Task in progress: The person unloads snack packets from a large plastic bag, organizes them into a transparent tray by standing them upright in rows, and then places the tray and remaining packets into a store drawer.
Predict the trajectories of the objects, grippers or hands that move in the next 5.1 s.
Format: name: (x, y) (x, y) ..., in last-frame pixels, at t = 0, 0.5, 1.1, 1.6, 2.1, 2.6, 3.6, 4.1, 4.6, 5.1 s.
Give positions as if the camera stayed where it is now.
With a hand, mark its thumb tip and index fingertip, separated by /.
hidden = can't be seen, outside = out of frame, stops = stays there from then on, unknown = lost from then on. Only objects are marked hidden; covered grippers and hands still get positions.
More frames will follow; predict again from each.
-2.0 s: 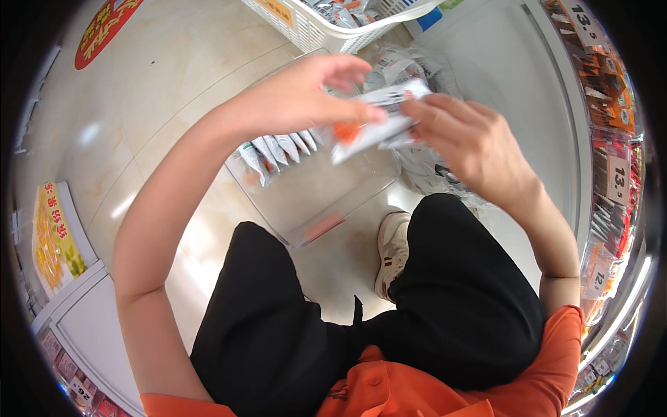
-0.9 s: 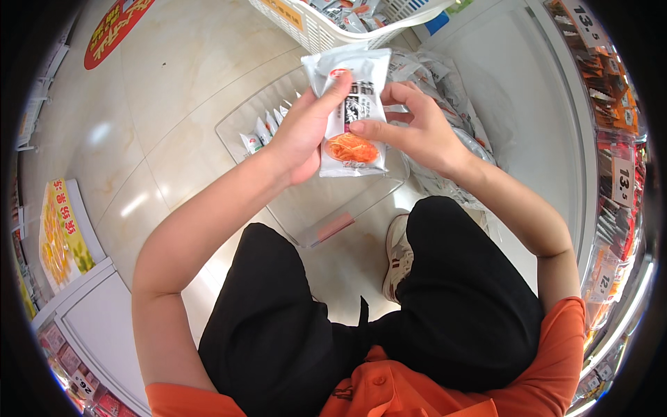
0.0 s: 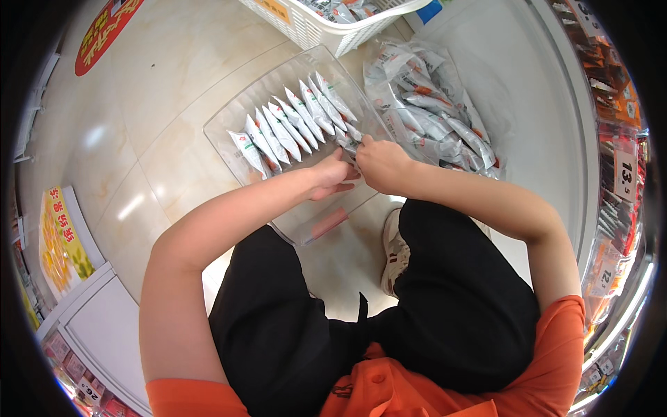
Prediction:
white snack packet: (345, 143) (345, 142) (356, 145) (362, 157) stops
white snack packet: (355, 136) (358, 136) (379, 155) stops
white snack packet: hidden hidden hidden (414, 106) (363, 160) (348, 128) (307, 107) (308, 89) hidden hidden
white snack packet: hidden hidden hidden (414, 95) (359, 84) (384, 103) (344, 118) (329, 91) (347, 92) (348, 90)
left hand: (359, 171)/(350, 151) (361, 165)/(340, 146) (377, 167)/(351, 145) (361, 183)/(347, 162) (378, 95)/(385, 91) (330, 80)/(341, 90) (319, 72)/(340, 84) (304, 41)/(309, 50) (319, 102)/(311, 49) (336, 129)/(330, 57)
right hand: (370, 173)/(367, 160) (379, 183)/(371, 159) (454, 120)/(459, 111) (416, 116)/(422, 106) (393, 141)/(368, 113) (361, 96)/(364, 91) (342, 160)/(352, 141) (362, 110)/(361, 111) (376, 111)/(377, 107) (376, 110)/(380, 106)

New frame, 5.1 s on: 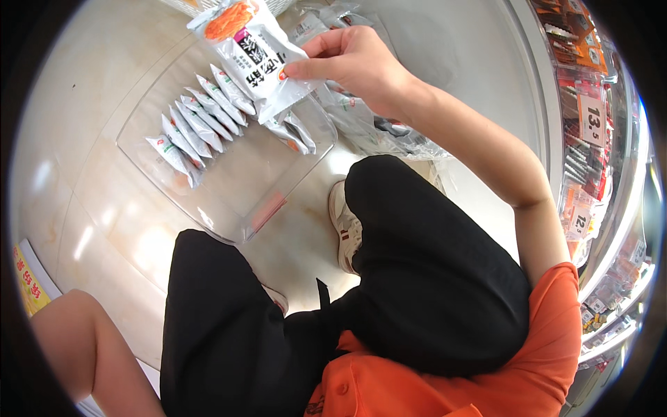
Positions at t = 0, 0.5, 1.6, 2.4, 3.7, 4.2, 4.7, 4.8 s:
white snack packet: hidden hidden (290, 123) (262, 147) (267, 132) (278, 140) stops
white snack packet: (253, 58) (254, 56) (266, 124) (254, 150) (257, 138) (271, 144) (267, 150) (267, 150)
left hand: (223, 101)/(218, 21) (219, 137)/(213, 41) (308, 137)/(300, 106) (285, 164)/(278, 163) (294, 163)/(254, 138) (304, 166)/(237, 134) (304, 179)/(262, 156) (303, 183)/(267, 160)
right hand: (288, 74)/(294, 70) (292, 70)/(297, 67) (264, 53)/(263, 34) (249, 143)/(265, 129) (290, 158)/(290, 151) (358, 91)/(368, 73) (378, 62)/(387, 62) (387, 54)/(396, 52)

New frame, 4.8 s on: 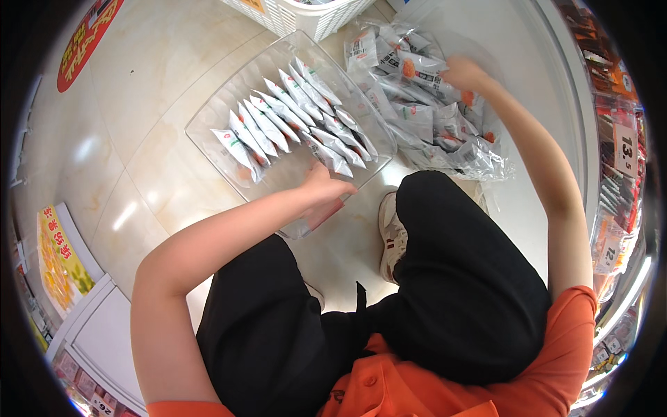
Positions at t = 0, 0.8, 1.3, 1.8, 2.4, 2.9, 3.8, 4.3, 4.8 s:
white snack packet: hidden (315, 134) (299, 191) (312, 183) (302, 176) (299, 175) (302, 179) (308, 180) (308, 180)
white snack packet: (425, 71) (380, 41) (329, 141) (353, 153) (313, 159) (309, 161) (316, 172) stops
white snack packet: hidden hidden hidden hidden hidden hidden hidden (384, 75) (310, 27)
left hand: (358, 190)/(325, 165) (322, 108)/(322, 109) (311, 182)/(307, 181) (334, 191)/(316, 183) (319, 181)/(319, 186) (325, 198)/(313, 184) (315, 150)/(318, 172) (328, 189)/(325, 190) (316, 154)/(279, 127)
right hand: (442, 74)/(451, 72) (390, 40)/(393, 50) (335, 116)/(329, 95) (346, 129)/(341, 109) (314, 159)/(304, 134) (323, 176)/(310, 144) (397, 110)/(413, 109) (414, 97)/(417, 91) (376, 70)/(397, 78)

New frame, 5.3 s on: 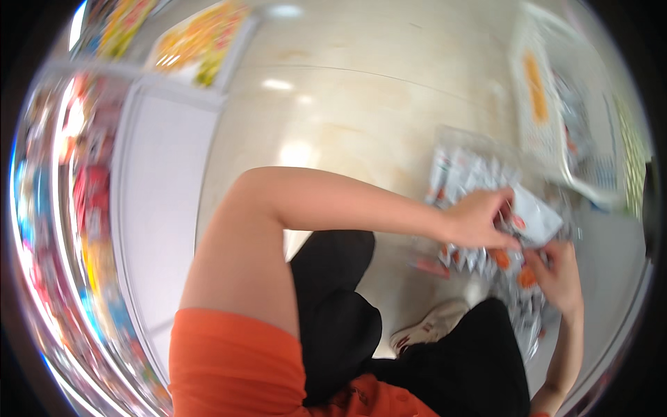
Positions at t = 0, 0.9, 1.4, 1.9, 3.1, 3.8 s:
white snack packet: (529, 217) (516, 251) (544, 223) (515, 224) (529, 229) (472, 288)
white snack packet: (526, 266) (571, 250) (538, 312) (490, 265) (483, 264) hidden
left hand: (514, 247)/(514, 212) (517, 220)/(497, 223) (549, 199)/(536, 204) (516, 203)/(505, 197) (518, 235)/(515, 207) unknown
right hand: (533, 255)/(532, 254) (563, 259)/(568, 245) (542, 308)/(544, 285) (479, 279)/(487, 270) (464, 298)/(472, 286) (475, 271)/(475, 260)

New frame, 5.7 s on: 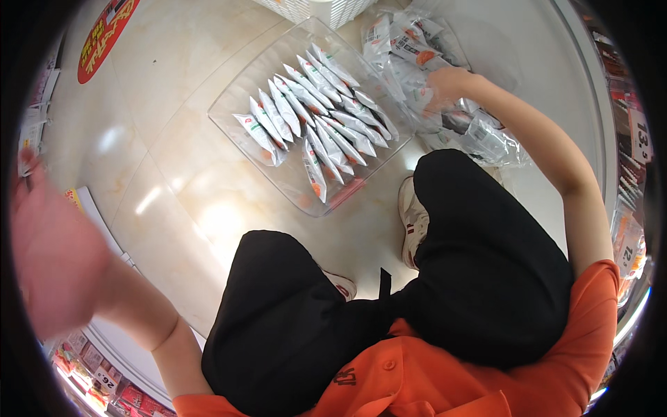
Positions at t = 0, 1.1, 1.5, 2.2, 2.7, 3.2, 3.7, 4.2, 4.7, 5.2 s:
white snack packet: hidden (261, 113) (245, 104) (236, 118) (300, 111) (297, 160) (305, 181) (308, 188) (311, 187) (301, 183)
white snack packet: hidden (274, 72) (281, 63) (259, 75) (307, 94) (301, 155) (314, 177) (316, 180) (319, 183) (310, 170)
right hand: (429, 107)/(440, 94) (296, 72)/(289, 30) (286, 89)/(299, 5) (281, 79)/(283, 28) (295, 118)/(304, 103) (309, 180)/(317, 165) (328, 211)/(304, 161) (331, 190)/(323, 164) (331, 183)/(323, 169) (322, 183)/(335, 181)

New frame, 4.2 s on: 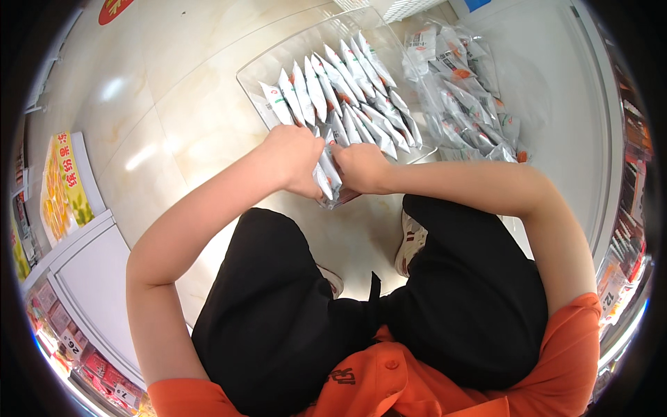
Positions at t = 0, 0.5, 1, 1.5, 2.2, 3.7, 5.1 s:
transparent plastic tray: (336, 104) (336, 104) (336, 104) (336, 104) (336, 104) (338, 104) (244, 137)
white snack packet: (331, 170) (333, 174) (328, 159) (324, 152) (327, 162) hidden hidden
left hand: (311, 190)/(304, 155) (325, 203)/(318, 134) (314, 175)/(292, 134) (304, 159)/(289, 129) (314, 171)/(316, 133) (245, 100)/(243, 73) (162, 140)/(155, 128)
right hand: (343, 183)/(340, 156) (345, 176)/(338, 160) (338, 175)/(350, 175) (338, 185)/(351, 181) (336, 198)/(331, 190) (470, 106)/(479, 72) (533, 95)/(539, 103)

